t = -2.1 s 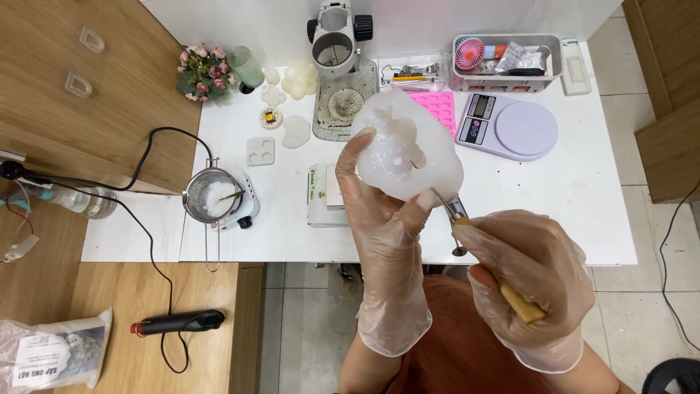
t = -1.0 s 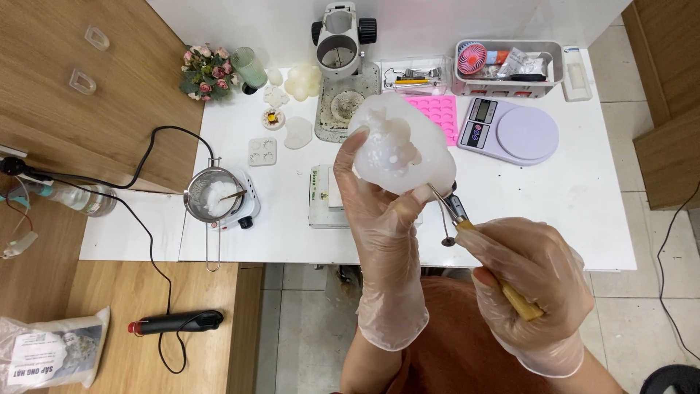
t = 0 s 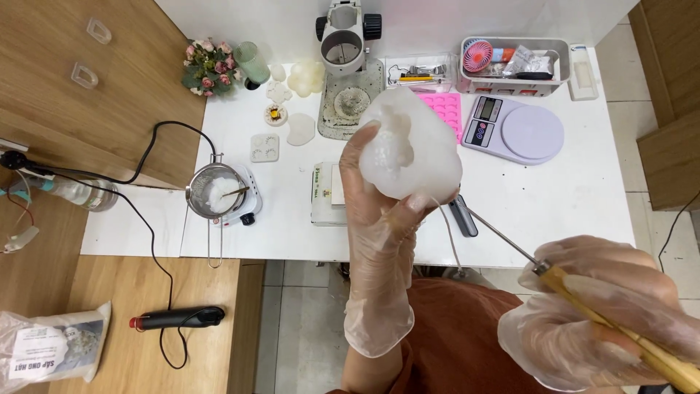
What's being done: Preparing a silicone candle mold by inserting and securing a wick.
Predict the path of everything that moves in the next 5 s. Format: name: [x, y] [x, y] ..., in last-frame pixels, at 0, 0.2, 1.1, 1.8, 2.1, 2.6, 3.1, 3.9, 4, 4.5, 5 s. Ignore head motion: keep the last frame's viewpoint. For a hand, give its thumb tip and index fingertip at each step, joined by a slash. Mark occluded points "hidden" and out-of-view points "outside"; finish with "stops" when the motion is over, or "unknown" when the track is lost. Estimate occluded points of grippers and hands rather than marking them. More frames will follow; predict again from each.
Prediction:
translucent white silicone candle mold: [410, 148] [423, 149] [424, 151] [420, 151] [418, 151] [415, 150] [398, 149] [403, 144] stops
wooden-handled awl: [580, 303] [565, 290] [561, 292] [547, 287] [543, 282] [562, 297] [555, 289] [556, 266] [556, 265] [550, 264] [549, 258]
candle wick with metal tab: [450, 235] [462, 244] [460, 248] [452, 244] [453, 244] [462, 253] [467, 242] [463, 243] [463, 243] [463, 241] [466, 228]
left hand: [430, 182]/[371, 121] [416, 179]/[379, 120] [421, 175]/[385, 125] [421, 175]/[379, 127] [422, 178]/[376, 129] [426, 178]/[368, 127] [427, 187]/[355, 132] [440, 184]/[339, 126] [439, 182]/[342, 123] [399, 158]/[355, 127] [433, 193]/[351, 124]
right hand: [608, 336]/[592, 273] [583, 321]/[586, 274] [576, 319]/[580, 273] [564, 318]/[590, 278] [566, 313]/[585, 276] [579, 338]/[587, 288] [556, 322]/[589, 283] [600, 304]/[583, 255] [602, 308]/[585, 250] [594, 298]/[586, 258] [590, 286]/[590, 257]

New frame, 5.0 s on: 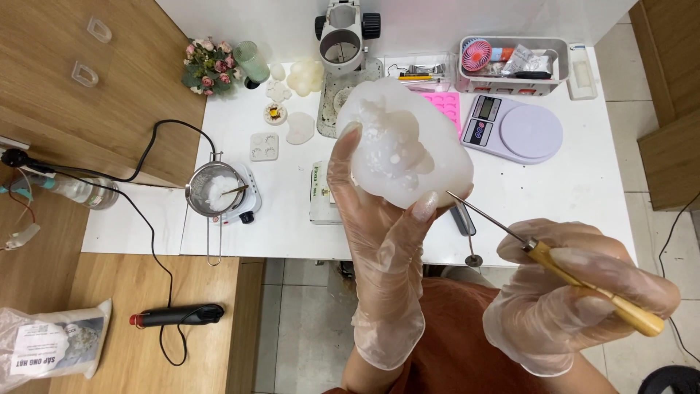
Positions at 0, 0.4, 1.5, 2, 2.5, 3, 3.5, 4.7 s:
translucent white silicone candle mold: [406, 144] [398, 146] [447, 165] [424, 155] [411, 135] [347, 129] [410, 137] [416, 142]
wooden-handled awl: [552, 264] [539, 256] [520, 251] [507, 259] [520, 235] [577, 261] [540, 251] [534, 250]
candle wick with metal tab: [468, 233] [453, 237] hidden hidden [468, 219] [384, 179] [443, 222] [448, 224]
left hand: [435, 197]/[352, 126] [432, 201]/[352, 128] [485, 255]/[452, 233] [485, 241]/[376, 154] [444, 162]/[366, 117] [368, 146]/[312, 124] [418, 165]/[361, 116] [435, 165]/[372, 120]
right hand: [595, 294]/[595, 263] [566, 286]/[578, 256] [509, 252]/[533, 251] [484, 254]/[514, 242] [517, 236]/[539, 240] [585, 275]/[634, 269] [563, 267]/[597, 257] [555, 263]/[586, 257]

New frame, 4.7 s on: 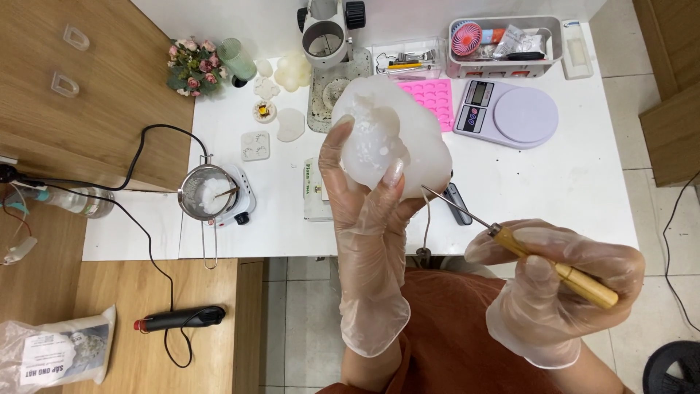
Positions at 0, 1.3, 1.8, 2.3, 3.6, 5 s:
translucent white silicone candle mold: [390, 139] [410, 170] [416, 171] [421, 175] [399, 148] [389, 133]
wooden-handled awl: [516, 244] [509, 250] [505, 257] [505, 259] [467, 216] [453, 198]
left hand: [408, 163]/[346, 118] [469, 255]/[381, 210] [464, 259]/[359, 197] [473, 257]/[380, 191] [453, 231]/[352, 129] [432, 173]/[344, 120]
right hand: [536, 257]/[570, 249] [499, 257]/[516, 241] [494, 257]/[519, 239] [492, 255]/[520, 243] [464, 222]/[493, 198] [454, 210]/[470, 194]

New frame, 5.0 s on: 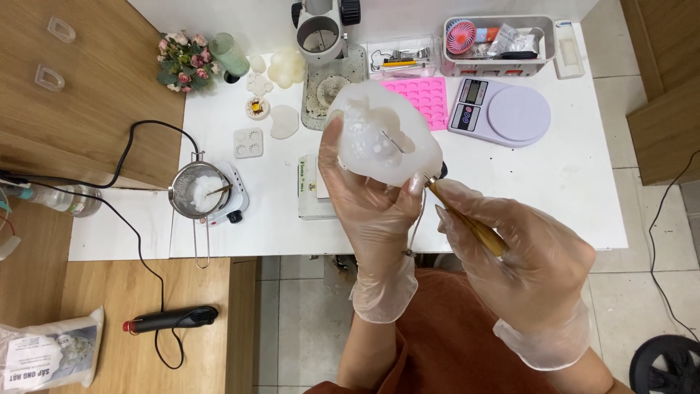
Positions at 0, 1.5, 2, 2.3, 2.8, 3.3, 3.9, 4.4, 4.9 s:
translucent white silicone candle mold: [384, 134] [275, 150] [366, 127] [375, 126] [331, 125] [362, 163] [350, 183] stops
wooden-handled awl: [448, 199] [502, 251] [464, 188] [471, 197] [482, 210] [505, 208] [506, 202] [488, 202] hidden
candle wick with metal tab: [419, 219] [326, 172] [417, 188] [421, 179] [443, 195] [464, 197] [469, 194] [446, 183] [401, 205]
left hand: [427, 174]/[338, 120] [297, 158]/[245, 143] [358, 156]/[325, 122] [386, 145]/[340, 119] [338, 141]/[293, 127] [341, 164]/[337, 149] [329, 192]/[339, 193] [380, 242]/[379, 218] [390, 183]/[394, 184]
right hand: [450, 211]/[466, 195] [504, 259]/[513, 251] [441, 183]/[444, 174] [422, 186]/[428, 180] [446, 203]/[446, 205] [482, 199]/[462, 213] [483, 188]/[469, 205] [456, 197]/[448, 207] [407, 215]/[413, 214]

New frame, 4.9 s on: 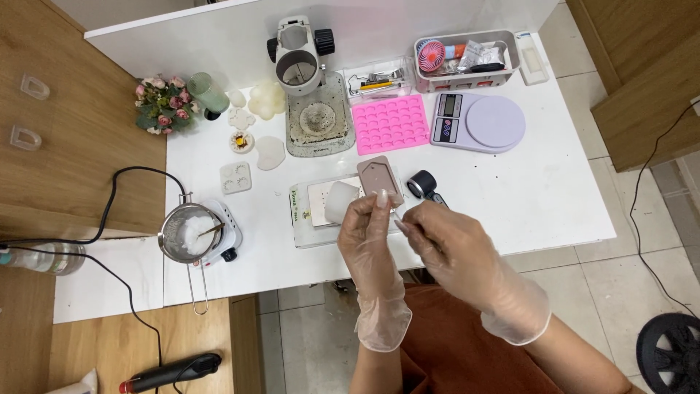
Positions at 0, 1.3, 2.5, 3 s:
translucent white silicone candle mold: [341, 201] [341, 201] [335, 226] [323, 259]
wooden-handled awl: hidden [438, 77] [463, 165] [456, 168]
left hand: [384, 200]/[388, 200] [269, 258]/[300, 235] [355, 242]/[330, 228] [309, 266]/[300, 231]
right hand: [405, 230]/[411, 228] [396, 91]/[399, 79] [466, 178]/[469, 174] [465, 193]/[477, 174]

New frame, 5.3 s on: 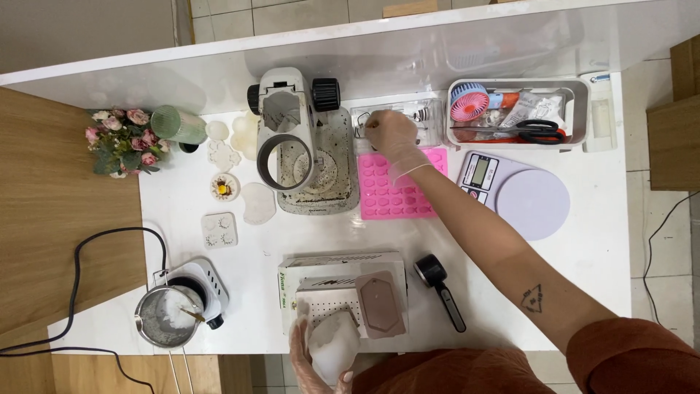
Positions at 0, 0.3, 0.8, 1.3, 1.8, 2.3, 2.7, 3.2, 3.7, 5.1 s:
candle wick with metal tab: hidden hidden hidden [430, 209] [456, 349] [432, 352] [423, 367] [442, 277] hidden hidden
right hand: [369, 131]/[370, 131] [414, 121]/[417, 116] [407, 126]/[412, 124] [436, 201]/[427, 195] [471, 362]/[468, 352] [454, 362]/[446, 361] [450, 379]/[437, 365] [442, 287]/[436, 277] [423, 129]/[419, 124] [416, 153]/[410, 147]

